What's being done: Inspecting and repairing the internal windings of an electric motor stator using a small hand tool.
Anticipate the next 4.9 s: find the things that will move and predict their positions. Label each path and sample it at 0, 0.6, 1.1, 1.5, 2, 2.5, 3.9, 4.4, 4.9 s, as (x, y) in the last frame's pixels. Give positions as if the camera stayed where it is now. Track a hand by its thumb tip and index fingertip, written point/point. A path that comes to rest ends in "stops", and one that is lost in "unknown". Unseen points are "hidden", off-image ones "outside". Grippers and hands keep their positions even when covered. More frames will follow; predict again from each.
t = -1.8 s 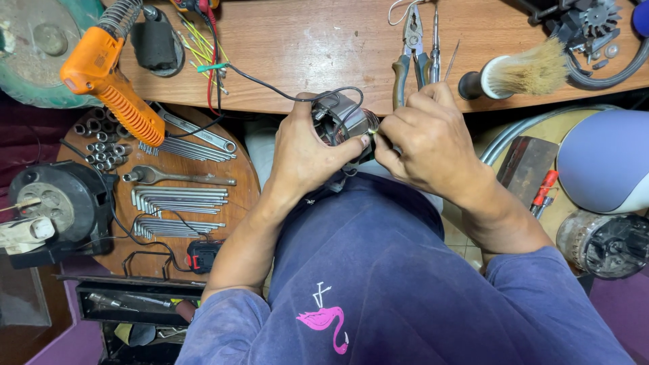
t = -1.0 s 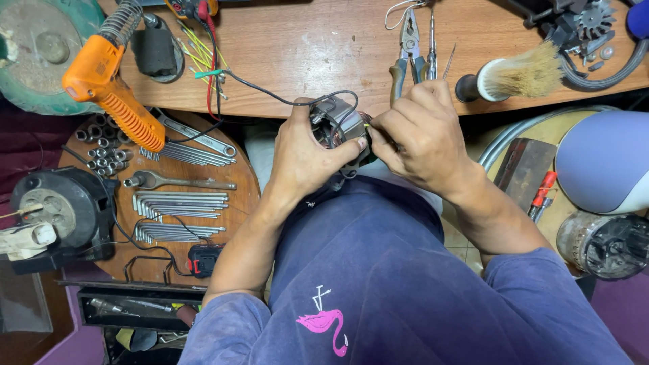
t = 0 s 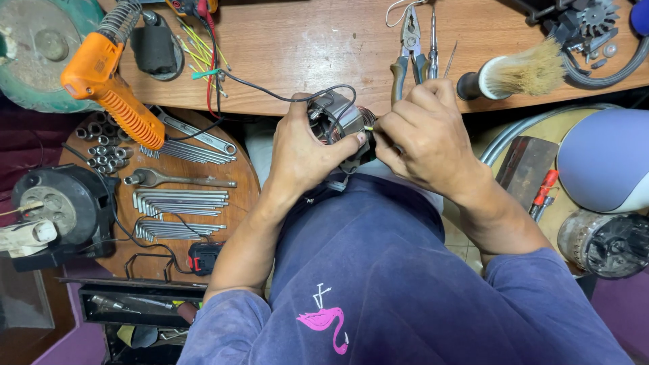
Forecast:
motor stator with copper windings: (340, 125) (339, 115) (347, 119) (347, 116) (350, 117) (351, 118) (346, 120) (345, 112) (341, 100)
yellow cotton swab: (371, 129) (417, 95) (429, 97) (401, 121) (407, 119) (390, 114) (406, 110) (388, 109) (368, 130)
left hand: (364, 136)/(323, 102) (348, 114)/(332, 95) (344, 124)/(341, 101) (353, 122)/(334, 99) (355, 123)/(329, 99) (362, 127)/(333, 97) (353, 121)/(337, 100) (341, 114)/(342, 95) (337, 105)/(328, 90)
right hand: (370, 122)/(383, 129) (425, 98)/(423, 91) (435, 96)/(440, 88) (388, 124)/(407, 117) (398, 116)/(412, 122) (387, 108)/(392, 116) (408, 105)/(421, 103) (396, 108)/(388, 102) (375, 134)/(368, 129)

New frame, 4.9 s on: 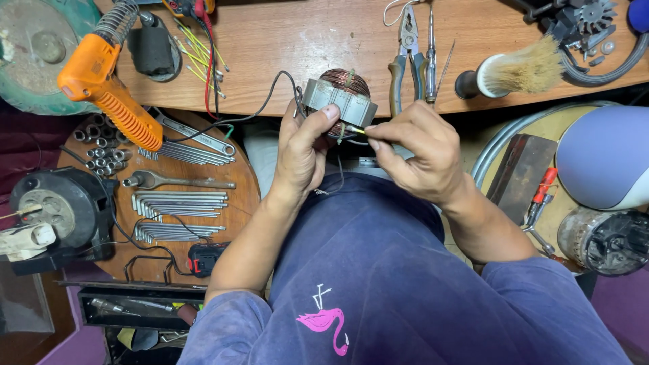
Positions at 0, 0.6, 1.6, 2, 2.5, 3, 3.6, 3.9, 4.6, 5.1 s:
motor stator with copper windings: (340, 102) (338, 121) (336, 126) (336, 130) (344, 143) (349, 148) (341, 126) stops
yellow cotton swab: (366, 133) (414, 131) (382, 140) (399, 132) (411, 121) (389, 117) (407, 140) (397, 138) (395, 131) (406, 130)
left hand: (336, 107)/(327, 92) (313, 122)/(331, 104) (296, 122)/(329, 118) (304, 136)/(330, 108) (325, 160)/(353, 104) (343, 174)/(359, 105) (362, 162)/(329, 85) (355, 156)/(323, 81) (352, 158)/(332, 87) (353, 157)/(333, 86)
right hand: (373, 137)/(366, 132) (408, 124)/(405, 117) (382, 139)/(379, 133) (401, 132)/(400, 128) (405, 119)/(404, 118) (392, 115)/(391, 110) (413, 140)/(410, 137) (404, 137)/(401, 135) (401, 130)/(396, 128) (407, 124)/(402, 126)

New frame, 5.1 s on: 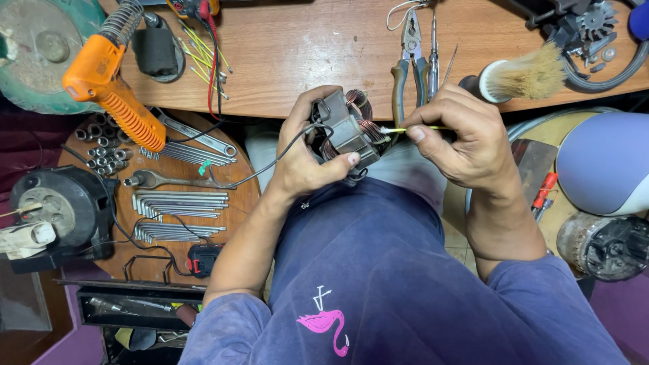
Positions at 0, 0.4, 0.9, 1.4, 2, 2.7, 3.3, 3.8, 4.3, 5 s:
yellow cotton swab: (408, 130) (402, 129) (397, 130) (394, 131) (396, 132) (390, 128) (397, 135) (393, 136) stops
left hand: (355, 157)/(335, 86) (354, 159)/(336, 89) (351, 151)/(326, 85) (352, 151)/(324, 85) (356, 156)/(329, 89) (357, 154)/(329, 89) (354, 164)/(345, 95) (355, 168)/(356, 101) (356, 175)/(363, 109) (354, 149)/(348, 106)
right hand: (410, 124)/(404, 126) (403, 123)/(401, 128) (402, 131)/(398, 129) (399, 131)/(394, 128) (402, 133)/(401, 133) (397, 131)/(392, 130) (403, 131)/(401, 133) (398, 133)/(399, 135) (393, 130)/(394, 135) (397, 127)/(398, 131)

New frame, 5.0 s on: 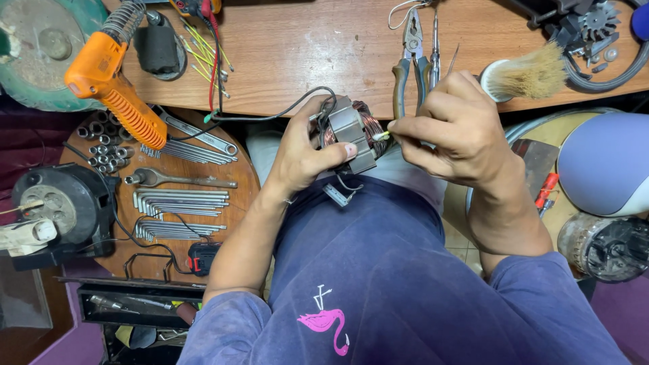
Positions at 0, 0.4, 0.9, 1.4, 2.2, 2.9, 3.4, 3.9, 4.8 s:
motor stator with copper windings: (351, 135) (347, 136) (346, 137) (347, 136) (343, 129) (337, 116) stops
yellow cotton swab: (388, 133) (386, 128) (377, 129) (377, 133) (382, 121) (374, 126) (380, 120) stops
left hand: (354, 148)/(348, 105) (352, 147)/(346, 120) (354, 143)/(351, 115) (354, 141)/(341, 117) (348, 133)/(339, 104) (341, 125)/(320, 94) (334, 120)/(322, 100) (342, 126)/(328, 100) (340, 125)/(329, 101)
right hand: (396, 126)/(398, 130) (391, 133)/(394, 121) (379, 135)/(393, 126) (377, 131)/(399, 133) (387, 122)/(393, 114) (376, 129)/(386, 134) (386, 122)/(388, 125) (381, 120)/(384, 119) (383, 119)/(389, 115)

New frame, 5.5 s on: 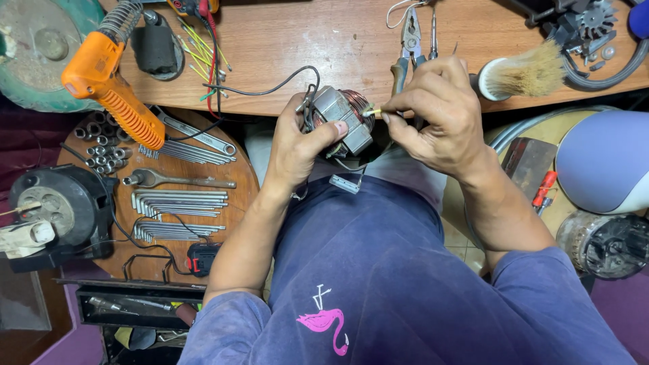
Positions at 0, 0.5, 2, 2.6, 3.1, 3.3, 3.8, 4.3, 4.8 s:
yellow cotton swab: (380, 111) (381, 122) (381, 118) (380, 114) (380, 118) (380, 119) (380, 122) stops
right hand: (384, 109)/(388, 106) (382, 119)/(388, 119) (386, 114)/(387, 120) (382, 112)/(390, 115) (383, 114)/(388, 121) (383, 115)/(388, 122) (380, 118)/(389, 124) stops

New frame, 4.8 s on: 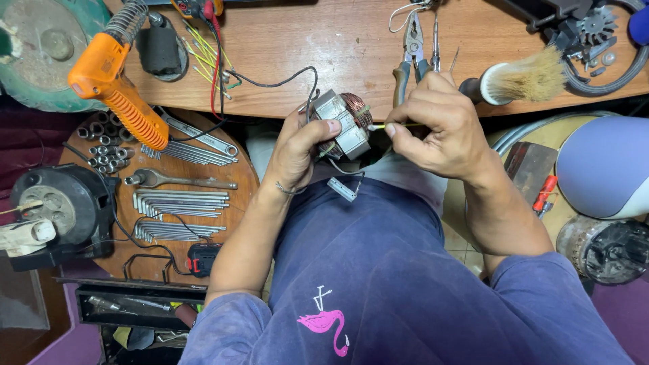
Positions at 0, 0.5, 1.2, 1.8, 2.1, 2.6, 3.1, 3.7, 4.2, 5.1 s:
right hand: (385, 123)/(388, 129) (383, 118)/(386, 124) (387, 116)/(385, 120) (379, 117)/(376, 120) (380, 120)/(379, 124) (381, 114)/(379, 117) (382, 117)/(382, 119) stops

